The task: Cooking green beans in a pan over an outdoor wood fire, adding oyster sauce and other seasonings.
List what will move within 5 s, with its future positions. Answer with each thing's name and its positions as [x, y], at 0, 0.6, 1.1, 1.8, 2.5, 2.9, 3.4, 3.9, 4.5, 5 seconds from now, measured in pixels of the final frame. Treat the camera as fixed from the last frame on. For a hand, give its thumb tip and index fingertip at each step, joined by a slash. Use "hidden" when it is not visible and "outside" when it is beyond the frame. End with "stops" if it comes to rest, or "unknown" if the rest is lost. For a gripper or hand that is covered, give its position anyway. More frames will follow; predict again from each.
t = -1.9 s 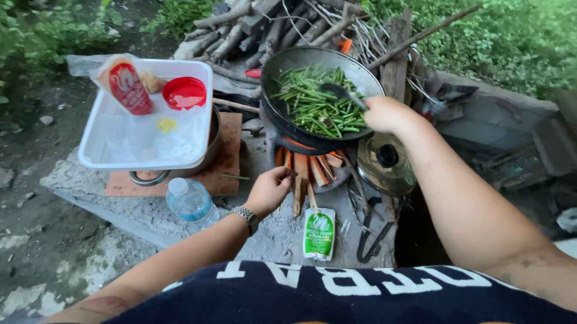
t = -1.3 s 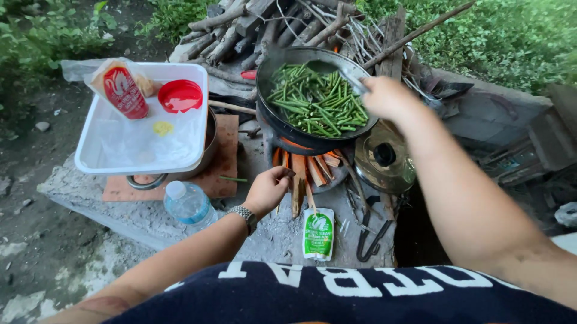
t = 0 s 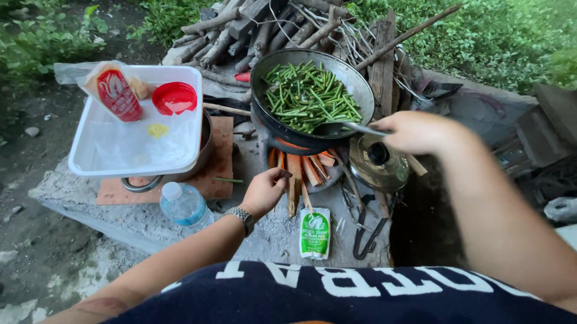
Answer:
metal serving spoon: [359, 129] [329, 98] [339, 108] [359, 115] [334, 121] [341, 92] [320, 71] [313, 62] [362, 63] [335, 85]
left hand: [283, 179]/[288, 176] [286, 180]/[291, 178] [285, 178]/[290, 175] [284, 178]/[289, 175] [283, 177]/[288, 175] [284, 178]/[289, 176] [285, 176]/[290, 174] [278, 174]/[284, 171] [281, 173]/[285, 171] [274, 172]/[279, 168]
right hand: [385, 141]/[368, 130] [352, 119]/[334, 102] [371, 127]/[348, 112] [366, 114]/[363, 118] [361, 140]/[344, 125] [364, 117]/[349, 100] [345, 91]/[329, 77] [343, 82]/[319, 66] [377, 76]/[375, 78] [349, 88]/[341, 90]

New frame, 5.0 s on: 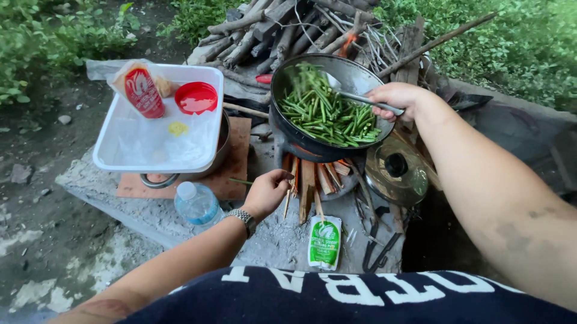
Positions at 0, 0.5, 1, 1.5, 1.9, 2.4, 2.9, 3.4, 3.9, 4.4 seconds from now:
metal serving spoon: [356, 97] [332, 108] [351, 95] [354, 90] [352, 102] [352, 101] [356, 108] [346, 127] [381, 110] [383, 96]
left hand: [285, 181]/[291, 177] [292, 185]/[297, 182] [292, 186]/[296, 183] [292, 185]/[297, 182] [291, 186]/[297, 183] [293, 185]/[298, 183] [294, 185]/[299, 184] [295, 187]/[300, 185] [292, 186]/[299, 184] [293, 184]/[298, 181]
right hand: [370, 101]/[362, 102] [363, 135]/[348, 119] [374, 116]/[363, 109] [369, 111]/[358, 101] [378, 119]/[355, 109] [387, 112]/[364, 109] [385, 127]/[367, 116] [377, 142]/[359, 129] [398, 129]/[384, 111] [400, 104]/[394, 106]

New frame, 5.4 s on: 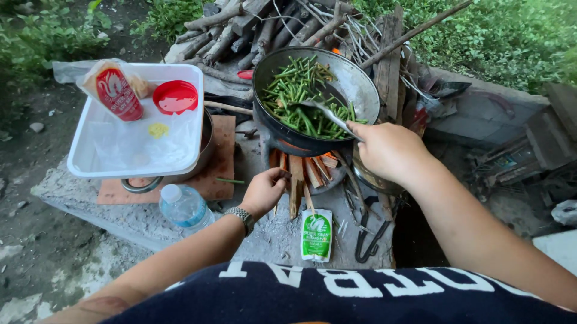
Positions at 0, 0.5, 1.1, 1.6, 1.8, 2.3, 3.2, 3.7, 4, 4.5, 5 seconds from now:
metal serving spoon: [332, 116] [338, 76] [336, 56] [358, 73] [347, 88] [337, 107] [343, 113] [356, 117] [369, 84] [352, 123] [331, 95]
cut green beans: [305, 95] [313, 100] [314, 98] [318, 106] [314, 109] [309, 105] [308, 97] [310, 99] [309, 97] [304, 96] [299, 97]
right hand: [365, 145]/[348, 125] [358, 98]/[344, 81] [355, 76]/[343, 62] [370, 88]/[366, 80] [368, 107]/[360, 94] [356, 126]/[342, 112] [371, 128]/[350, 114] [384, 134]/[368, 119] [387, 107]/[377, 95] [360, 120]/[359, 123] [348, 116]/[341, 117]

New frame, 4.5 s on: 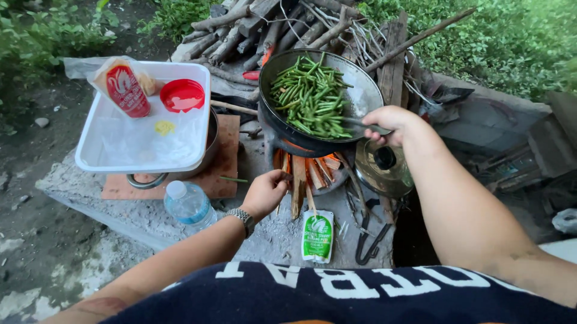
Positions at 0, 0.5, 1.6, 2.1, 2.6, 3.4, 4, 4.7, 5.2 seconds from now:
metal serving spoon: [357, 124] [337, 96] [382, 100] [347, 115] [333, 127] [379, 93] [353, 127] [320, 99] [336, 86]
left hand: [284, 182]/[290, 180] [289, 182]/[295, 180] [288, 186]/[292, 183] [275, 164]/[279, 163] [266, 151]/[270, 146] [272, 162]/[276, 161] [274, 166]/[278, 163] [276, 170]/[281, 165] [277, 169]/[283, 166]
right hand: [365, 121]/[364, 125] [353, 117]/[347, 118] [396, 120]/[391, 120] [366, 132]/[358, 131] [357, 154]/[344, 136] [395, 112]/[391, 108] [360, 129]/[350, 131] [349, 126]/[328, 108] [361, 108]/[345, 94]

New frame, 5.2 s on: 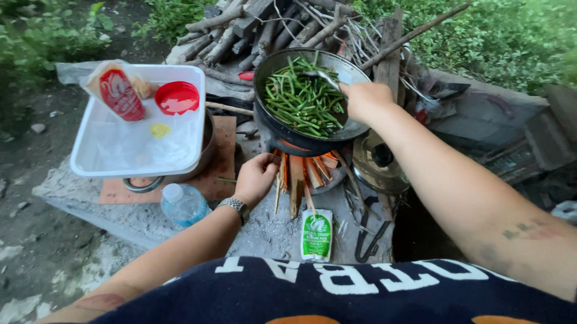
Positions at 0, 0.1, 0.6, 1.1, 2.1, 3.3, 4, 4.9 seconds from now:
metal serving spoon: [330, 81] [343, 95] [313, 93] [373, 97] [358, 83] [355, 96] [345, 107] [363, 105]
right hand: [355, 103]/[339, 89] [367, 111]/[350, 99] [344, 106]/[320, 99] [387, 117]/[388, 125] [374, 101]/[365, 91] [380, 116]/[368, 103] [362, 120]/[354, 113] [401, 97]/[402, 98]

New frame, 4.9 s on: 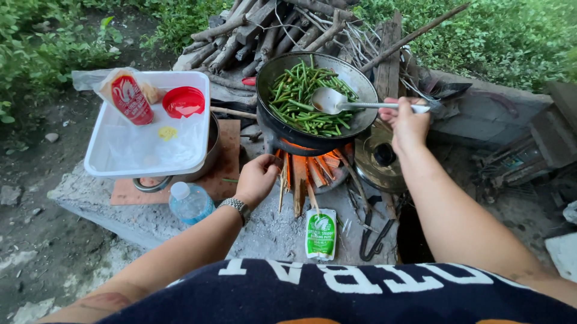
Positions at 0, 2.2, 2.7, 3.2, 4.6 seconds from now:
metal serving spoon: [365, 105] hidden hidden [416, 14] [356, 109]
left hand: [274, 166]/[279, 163] [290, 167]/[294, 159] [291, 168]/[295, 162] [281, 168]/[285, 162] [275, 169]/[279, 163]

